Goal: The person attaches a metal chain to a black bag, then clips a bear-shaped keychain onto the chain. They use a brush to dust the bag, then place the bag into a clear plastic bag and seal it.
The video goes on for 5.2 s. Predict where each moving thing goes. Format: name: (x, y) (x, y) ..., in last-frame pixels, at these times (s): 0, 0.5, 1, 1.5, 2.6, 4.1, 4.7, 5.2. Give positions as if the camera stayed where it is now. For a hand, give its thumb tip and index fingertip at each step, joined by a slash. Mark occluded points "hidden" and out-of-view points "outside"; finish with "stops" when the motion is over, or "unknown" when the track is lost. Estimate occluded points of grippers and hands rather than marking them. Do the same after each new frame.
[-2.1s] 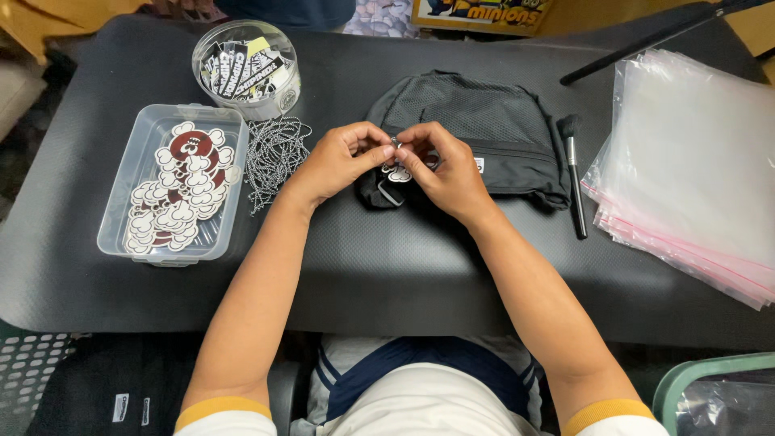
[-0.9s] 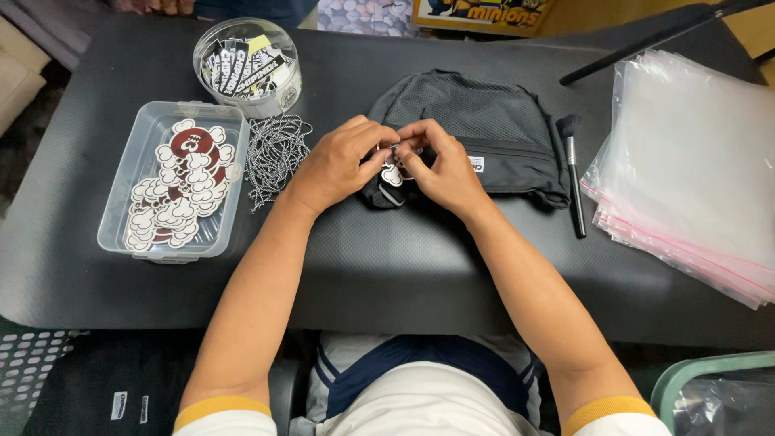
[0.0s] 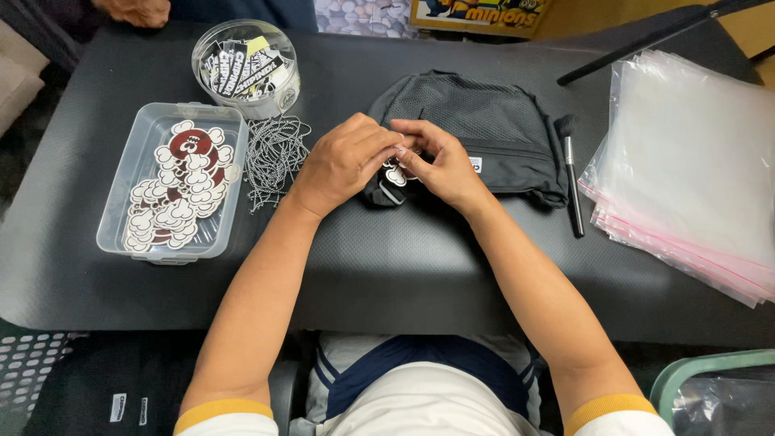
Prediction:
left hand: (395, 149)/(402, 146) (390, 157)/(391, 152) (387, 156)/(389, 148) (384, 150)/(388, 143) (387, 150)/(387, 140) (388, 155)/(391, 146) (389, 155)/(390, 148) (380, 143)/(388, 143)
right hand: (394, 154)/(391, 126) (399, 152)/(393, 127) (396, 151)/(394, 138) (394, 149)/(394, 140) (393, 148)/(396, 138) (382, 153)/(382, 142) stops

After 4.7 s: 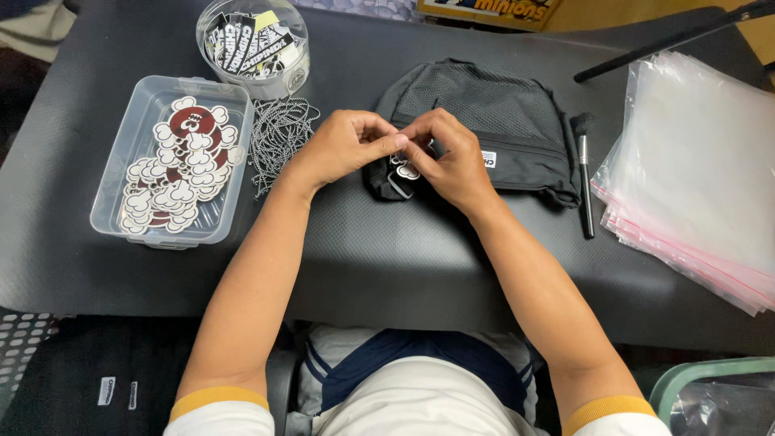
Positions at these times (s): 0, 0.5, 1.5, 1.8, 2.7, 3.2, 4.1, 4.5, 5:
right hand: (397, 141)/(402, 136) (399, 137)/(402, 131) (403, 137)/(408, 136) (399, 139)/(402, 136) (401, 140)/(400, 131) (397, 143)/(399, 131) (410, 144)/(414, 139) (406, 142)/(418, 138) (410, 143)/(413, 120)

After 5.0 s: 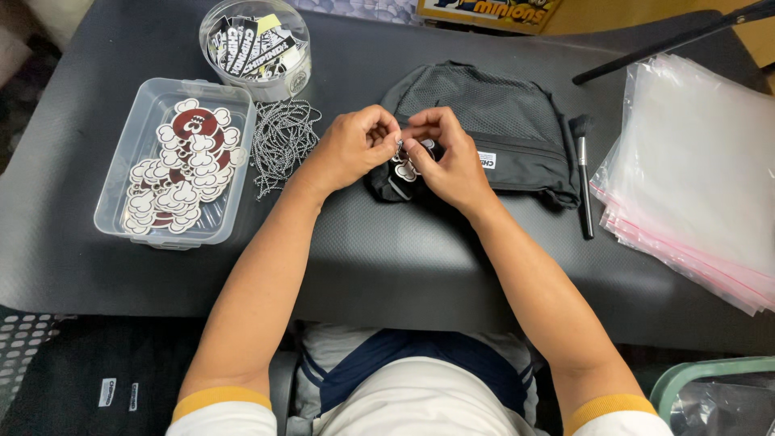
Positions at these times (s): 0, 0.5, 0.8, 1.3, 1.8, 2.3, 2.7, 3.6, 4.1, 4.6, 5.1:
red and white bear keychain tag with ball chain: (409, 159) (410, 159) (410, 160) (412, 160) (411, 160) (413, 161) (414, 158) (412, 157) (420, 135) stops
left hand: (399, 141)/(397, 135) (400, 139)/(398, 135) (400, 142)/(402, 138) (401, 144)/(399, 140) (399, 140)/(397, 135) (399, 141)/(401, 137) (399, 140)/(401, 137) (393, 144)/(391, 140) (386, 132)/(385, 128) (390, 140)/(387, 121) (390, 121)/(376, 101)
right hand: (410, 144)/(413, 122) (402, 147)/(411, 124) (401, 149)/(411, 127) (408, 146)/(411, 128) (406, 145)/(408, 125) (408, 144)/(412, 126) (412, 140)/(414, 125) (418, 141)/(418, 126) (414, 174)/(416, 128) (482, 120)/(486, 110) (579, 188)/(585, 170)

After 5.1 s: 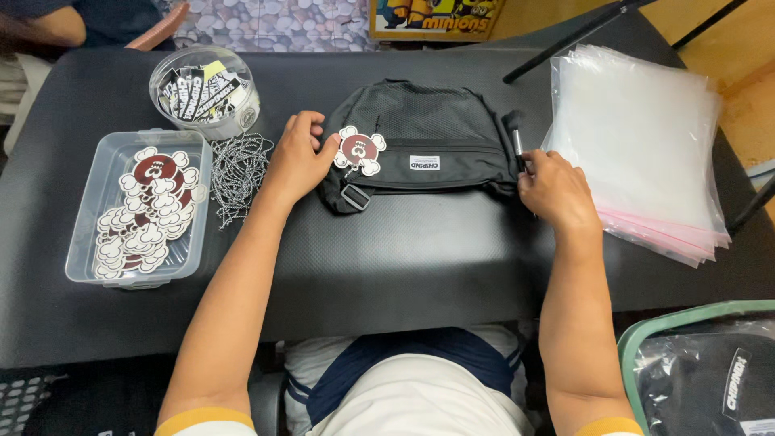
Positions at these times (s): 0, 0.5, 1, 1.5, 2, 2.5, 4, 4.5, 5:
black makeup brush: (519, 160) (529, 121) (473, 73) (455, 72) (436, 85) (424, 91) (427, 81) (504, 72) (508, 100)
left hand: (336, 140)/(321, 123) (359, 108)/(340, 102) (355, 115)/(341, 110) (357, 119)/(347, 104) (356, 117)/(349, 105) (351, 109)/(347, 104) (335, 85)/(349, 105) (353, 115)/(350, 106) (350, 110)/(348, 106)
right hand: (523, 176)/(526, 158) (531, 138)/(535, 120) (496, 97)/(491, 86) (477, 73)/(471, 76) (465, 82)/(456, 83) (443, 93)/(436, 91) (430, 96)/(429, 89) (510, 62)/(517, 72) (506, 88)/(516, 97)

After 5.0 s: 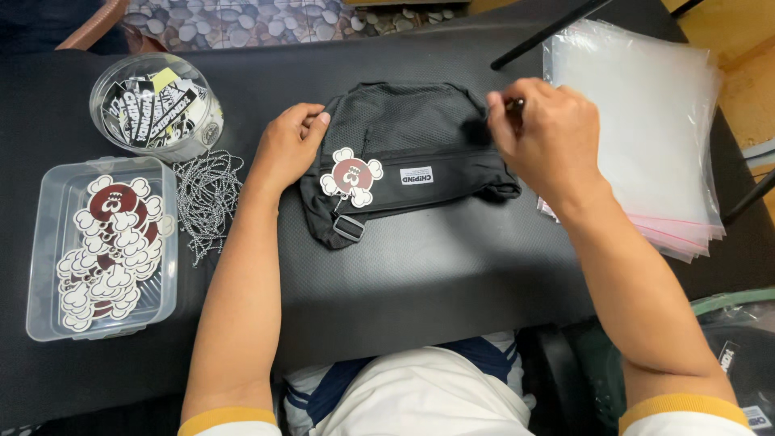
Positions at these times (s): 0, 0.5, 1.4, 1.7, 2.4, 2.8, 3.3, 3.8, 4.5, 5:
black waist bag: (408, 156) (408, 156) (408, 156) (408, 156) (402, 149) (428, 138) (425, 116) (393, 167) stops
black makeup brush: (496, 119) (396, 138) (457, 110) (430, 97) (514, 105) (533, 66) (580, 14) (438, 206) (436, 65) (410, 154)
left hand: (323, 117)/(322, 111) (310, 93)/(323, 109) (324, 106)/(324, 114) (323, 106)/(323, 117) (400, 226)/(369, 179) (405, 220)/(378, 172) (364, 166)/(368, 165) (365, 174)/(358, 171) (351, 177)/(365, 183) (351, 176)/(359, 174)
right hand: (494, 97)/(505, 105) (415, 120)/(411, 127) (469, 98)/(472, 100) (431, 99)/(430, 94) (494, 142)/(503, 131) (530, 98)/(546, 85) (588, 35)/outside (467, 174)/(453, 177) (454, 45)/(455, 59) (419, 121)/(419, 136)

